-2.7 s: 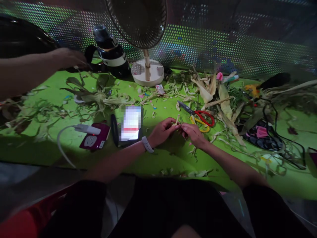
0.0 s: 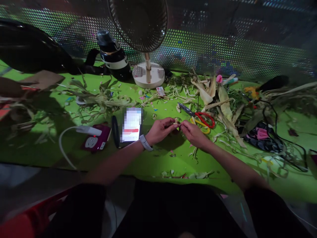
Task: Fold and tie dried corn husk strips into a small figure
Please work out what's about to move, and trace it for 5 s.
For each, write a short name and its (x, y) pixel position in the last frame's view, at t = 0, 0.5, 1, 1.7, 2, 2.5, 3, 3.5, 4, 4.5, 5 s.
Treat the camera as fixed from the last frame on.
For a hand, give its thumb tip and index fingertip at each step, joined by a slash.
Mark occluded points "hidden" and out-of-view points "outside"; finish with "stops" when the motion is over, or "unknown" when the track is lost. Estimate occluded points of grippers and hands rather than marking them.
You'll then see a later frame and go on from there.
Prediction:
small corn husk figure: (177, 123) (179, 127) (180, 130) (180, 123) (179, 125) (177, 121) (177, 124) (179, 136) (182, 128) (178, 126) (178, 125)
left hand: (179, 127)/(177, 126) (181, 133)/(180, 131) (181, 134)/(178, 136) (180, 130)/(180, 121) (181, 129)/(182, 125) (179, 125)/(181, 121) (181, 129)/(182, 131) (183, 141)/(184, 143) (184, 134)/(185, 121) (180, 126)/(180, 124) (182, 129)/(180, 127)
right hand: (180, 127)/(181, 131) (182, 126)/(185, 134) (180, 129)/(186, 137) (185, 124)/(184, 131) (182, 123)/(183, 131) (179, 126)/(179, 133) (180, 125)/(183, 132) (182, 129)/(186, 138) (186, 120)/(187, 129) (184, 122)/(184, 131) (182, 125)/(185, 132)

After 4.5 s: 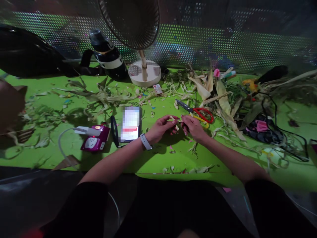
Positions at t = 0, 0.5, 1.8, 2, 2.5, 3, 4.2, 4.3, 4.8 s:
small corn husk figure: (176, 122) (175, 122) (179, 134) (179, 127) (178, 129) (176, 128) (178, 122) stops
left hand: (178, 122)/(178, 120) (179, 125)/(178, 123) (182, 138)/(181, 138) (177, 122)/(178, 122) (177, 123)/(174, 125) (174, 119)/(172, 122) (177, 122)/(176, 129) (178, 123)/(176, 128) (178, 125)/(174, 129)
right hand: (181, 118)/(182, 127) (180, 121)/(183, 128) (177, 126)/(180, 133) (181, 120)/(186, 128) (176, 125)/(177, 127) (176, 126)/(177, 128) (180, 120)/(181, 125) (181, 118)/(182, 123) (178, 120)/(183, 127)

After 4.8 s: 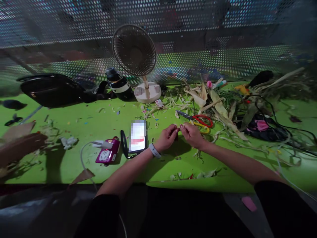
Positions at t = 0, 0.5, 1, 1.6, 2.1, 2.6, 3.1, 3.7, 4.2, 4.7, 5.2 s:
small corn husk figure: (179, 128) (180, 127) (178, 129) (179, 136) (184, 136) (181, 131) (183, 133) (182, 141) (181, 129) (179, 129) (178, 130)
left hand: (180, 130)/(177, 135) (179, 130)/(178, 123) (182, 135)/(179, 129) (182, 141)/(178, 141) (180, 138)/(184, 136) (181, 132)/(181, 134) (183, 137)/(185, 140) (184, 143)/(183, 150) (178, 133)/(179, 127) stops
right hand: (179, 127)/(185, 133) (182, 127)/(184, 134) (180, 128)/(184, 135) (181, 131)/(186, 139) (182, 127)/(189, 134) (178, 141)/(187, 136) (185, 129)/(191, 134) (179, 133)/(185, 140) (182, 125)/(185, 132) (183, 130)/(186, 134) (183, 129)/(185, 136)

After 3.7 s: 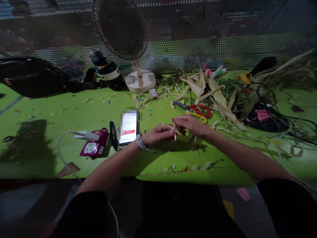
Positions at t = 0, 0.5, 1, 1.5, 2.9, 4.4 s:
small corn husk figure: (175, 131) (174, 118) (172, 118) (171, 119) (172, 127) (169, 121)
left hand: (177, 133)/(176, 141) (170, 122)/(173, 116) (172, 122)/(174, 116) (171, 121)/(173, 117) (173, 127)/(175, 128) (174, 121)/(175, 123)
right hand: (171, 122)/(179, 130) (176, 113)/(179, 122) (176, 118)/(180, 124) (176, 117)/(178, 126) (177, 117)/(185, 128) (175, 120)/(180, 127)

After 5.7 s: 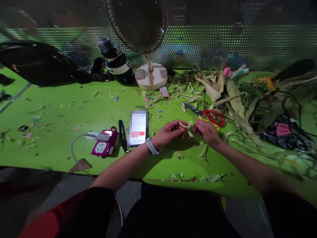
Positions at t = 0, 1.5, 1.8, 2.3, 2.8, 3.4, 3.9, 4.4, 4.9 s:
left hand: (187, 130)/(188, 127) (181, 120)/(183, 121) (185, 124)/(182, 126) (186, 127)/(182, 129) (185, 125)/(184, 123) (188, 131)/(187, 129) (187, 131)/(188, 132) (187, 131)/(188, 124) (187, 128)/(185, 128)
right hand: (193, 124)/(195, 134) (191, 124)/(192, 132) (187, 127)/(189, 129) (185, 129)/(186, 129) (186, 128)/(186, 129) (190, 126)/(194, 134) (190, 129)/(194, 136) (191, 122)/(193, 132) (188, 128)/(191, 136)

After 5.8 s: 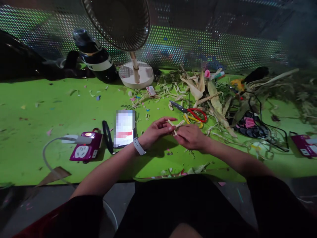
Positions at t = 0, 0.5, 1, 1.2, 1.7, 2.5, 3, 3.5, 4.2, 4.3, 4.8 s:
small corn husk figure: (174, 128) (174, 127) (174, 125) (173, 125) (172, 121) (166, 117) hidden hidden hidden hidden hidden
red and yellow scissors: (188, 112) (186, 112) (191, 105) (196, 105) (188, 124) (199, 127) (199, 127) (199, 127) (189, 124) (192, 126) (191, 123)
tapered dried corn husk strip: hidden hidden hidden hidden hidden (193, 106) (190, 111) (188, 119) (173, 114) (174, 114) (171, 108)
left hand: (174, 130)/(176, 122) (174, 126)/(175, 125) (174, 128)/(175, 125) (173, 127)/(173, 124) (173, 126)/(172, 122) (170, 120)/(169, 115) (177, 123)/(177, 121) (185, 118)/(187, 118) (176, 110)/(175, 114) (176, 111)/(175, 114) (174, 113)/(173, 114)
right hand: (177, 138)/(180, 141) (191, 118)/(191, 111) (194, 115)/(194, 101) (200, 116)/(199, 105) (198, 124)/(194, 121) (200, 104)/(198, 104) (188, 115)/(188, 116) (188, 134)/(189, 133) (190, 136)/(190, 135) (194, 134)/(194, 129) (196, 130)/(199, 128)

